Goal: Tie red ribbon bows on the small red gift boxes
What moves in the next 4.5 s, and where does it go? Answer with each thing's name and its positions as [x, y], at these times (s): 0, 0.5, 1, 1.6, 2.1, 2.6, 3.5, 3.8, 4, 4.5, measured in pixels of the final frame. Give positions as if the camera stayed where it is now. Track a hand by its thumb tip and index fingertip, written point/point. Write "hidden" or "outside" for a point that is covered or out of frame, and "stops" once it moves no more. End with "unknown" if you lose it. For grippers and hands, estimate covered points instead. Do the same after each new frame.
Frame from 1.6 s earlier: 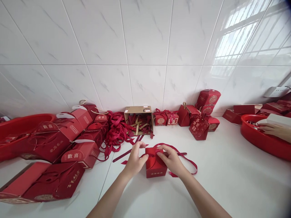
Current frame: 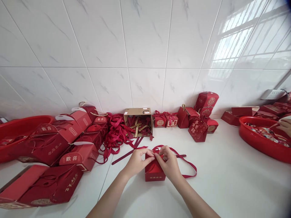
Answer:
red satin ribbon: [155, 154] [154, 154] [153, 152] [156, 156] [154, 158] [152, 160] [153, 161] [153, 162] [154, 163] [152, 160]
left hand: [154, 157]/[155, 159] [151, 156]/[153, 157] [152, 152]/[152, 150] [153, 155]/[154, 158] [151, 158]/[154, 162] [149, 160]/[154, 162] [149, 162]/[151, 162] [152, 164]/[150, 169] [152, 165]/[151, 168] [153, 160]/[148, 164]
right hand: [156, 153]/[160, 155] [154, 158]/[154, 159] [155, 155]/[153, 161] [160, 155]/[159, 153] [160, 156]/[166, 161] [156, 159]/[151, 161] [161, 162]/[148, 169] [162, 162]/[149, 172] [161, 163]/[149, 172] [161, 162]/[147, 170]

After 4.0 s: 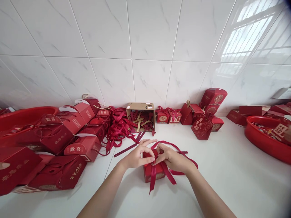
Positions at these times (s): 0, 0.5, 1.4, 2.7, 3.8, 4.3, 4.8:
red satin ribbon: [155, 157] [154, 154] [156, 151] [155, 152] [157, 151] [155, 155] [153, 154]
left hand: [154, 160]/[152, 163] [154, 155]/[149, 158] [157, 151]/[154, 155] [158, 153]/[152, 154] [154, 143]/[153, 151] [152, 142]/[155, 151] [114, 131]/[120, 123]
right hand: [163, 158]/[150, 166] [162, 157]/[149, 164] [160, 151]/[161, 153] [159, 146]/[158, 153] [164, 142]/[166, 150] [163, 146]/[163, 153] [159, 184]/[153, 150]

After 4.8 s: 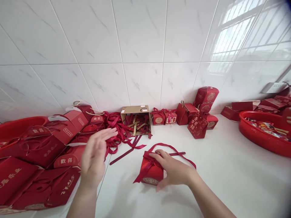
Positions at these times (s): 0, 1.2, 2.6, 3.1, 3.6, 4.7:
small red gift box with gold emblem: [151, 170] [175, 100] [169, 109] stops
red satin ribbon: [150, 159] [180, 95] [169, 103] stops
small red gift box with cord loop: [53, 187] hidden hidden hidden [132, 166] [141, 153]
left hand: [103, 140]/[110, 130] [84, 140]/[92, 139] unknown
right hand: [156, 191]/[149, 155] [172, 102]/[183, 96] [168, 186]/[153, 173] unknown

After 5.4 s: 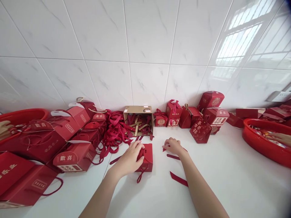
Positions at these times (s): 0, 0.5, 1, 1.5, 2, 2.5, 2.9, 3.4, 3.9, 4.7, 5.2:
small red gift box with cord loop: [144, 157] [144, 157] [145, 157] [146, 159] [146, 160] [145, 161] [146, 160] [145, 161] [145, 159] [154, 161] [155, 161]
long red satin ribbon: [184, 150] [179, 178] [180, 178] [169, 164] [168, 166] [164, 169] [165, 165] [188, 171] [158, 157] [169, 173] [175, 180]
left hand: [142, 156]/[146, 151] [144, 154]/[146, 152] [146, 151]/[149, 149] [147, 155]/[152, 149] [148, 152]/[150, 154] [145, 147]/[148, 149] [146, 151]/[147, 147] [143, 148]/[144, 151] [143, 153]/[141, 141] [143, 151]/[144, 141] [146, 155]/[147, 143]
right hand: [165, 145]/[165, 142] [167, 148]/[167, 145] [162, 145]/[163, 146] [154, 147]/[158, 149] [151, 151]/[153, 152] [151, 147]/[150, 145] [151, 143]/[150, 146] [147, 149]/[142, 150] [179, 136]/[175, 141] [151, 149]/[150, 156] [147, 150]/[147, 159]

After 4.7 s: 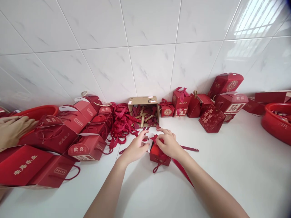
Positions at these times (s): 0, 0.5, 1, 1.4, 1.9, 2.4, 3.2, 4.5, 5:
small red gift box with cord loop: [161, 152] [162, 152] [165, 154] [165, 154] [165, 153] [166, 158] [165, 170] stops
long red satin ribbon: [176, 163] [183, 170] [183, 167] [180, 162] [174, 148] [175, 153] [166, 162] [166, 161] [169, 163]
left hand: [149, 142]/[150, 132] [152, 146]/[153, 134] [153, 144]/[156, 143] [153, 144]/[155, 148] [108, 129]/[108, 125] [161, 152]/[155, 153] [152, 155]/[141, 161] [141, 155]/[145, 158] [120, 146]/[123, 147]
right hand: [157, 140]/[157, 147] [153, 141]/[154, 150] [154, 143]/[156, 151] [154, 143]/[156, 149] [183, 135]/[181, 135] [174, 154]/[177, 155] [184, 162]/[189, 166] [193, 160]/[189, 166] [213, 154]/[212, 158]

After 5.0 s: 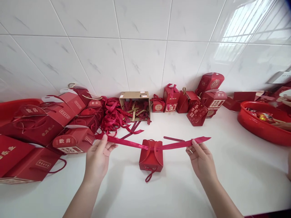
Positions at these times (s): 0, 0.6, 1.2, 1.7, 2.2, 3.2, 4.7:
long red satin ribbon: [154, 148] [154, 154] [155, 158] [149, 142] [150, 138] [153, 153] [163, 150]
left hand: [108, 135]/[112, 136] [140, 121]/[140, 121] [143, 119]/[146, 120] [153, 138]/[152, 119] [149, 133]/[150, 130] [140, 151]/[140, 148] [160, 158]/[159, 144]
right hand: [193, 142]/[193, 145] [177, 115]/[176, 120] [173, 112]/[173, 118] [156, 140]/[148, 138] [161, 139]/[152, 139] [169, 157]/[167, 145] [170, 151]/[170, 160]

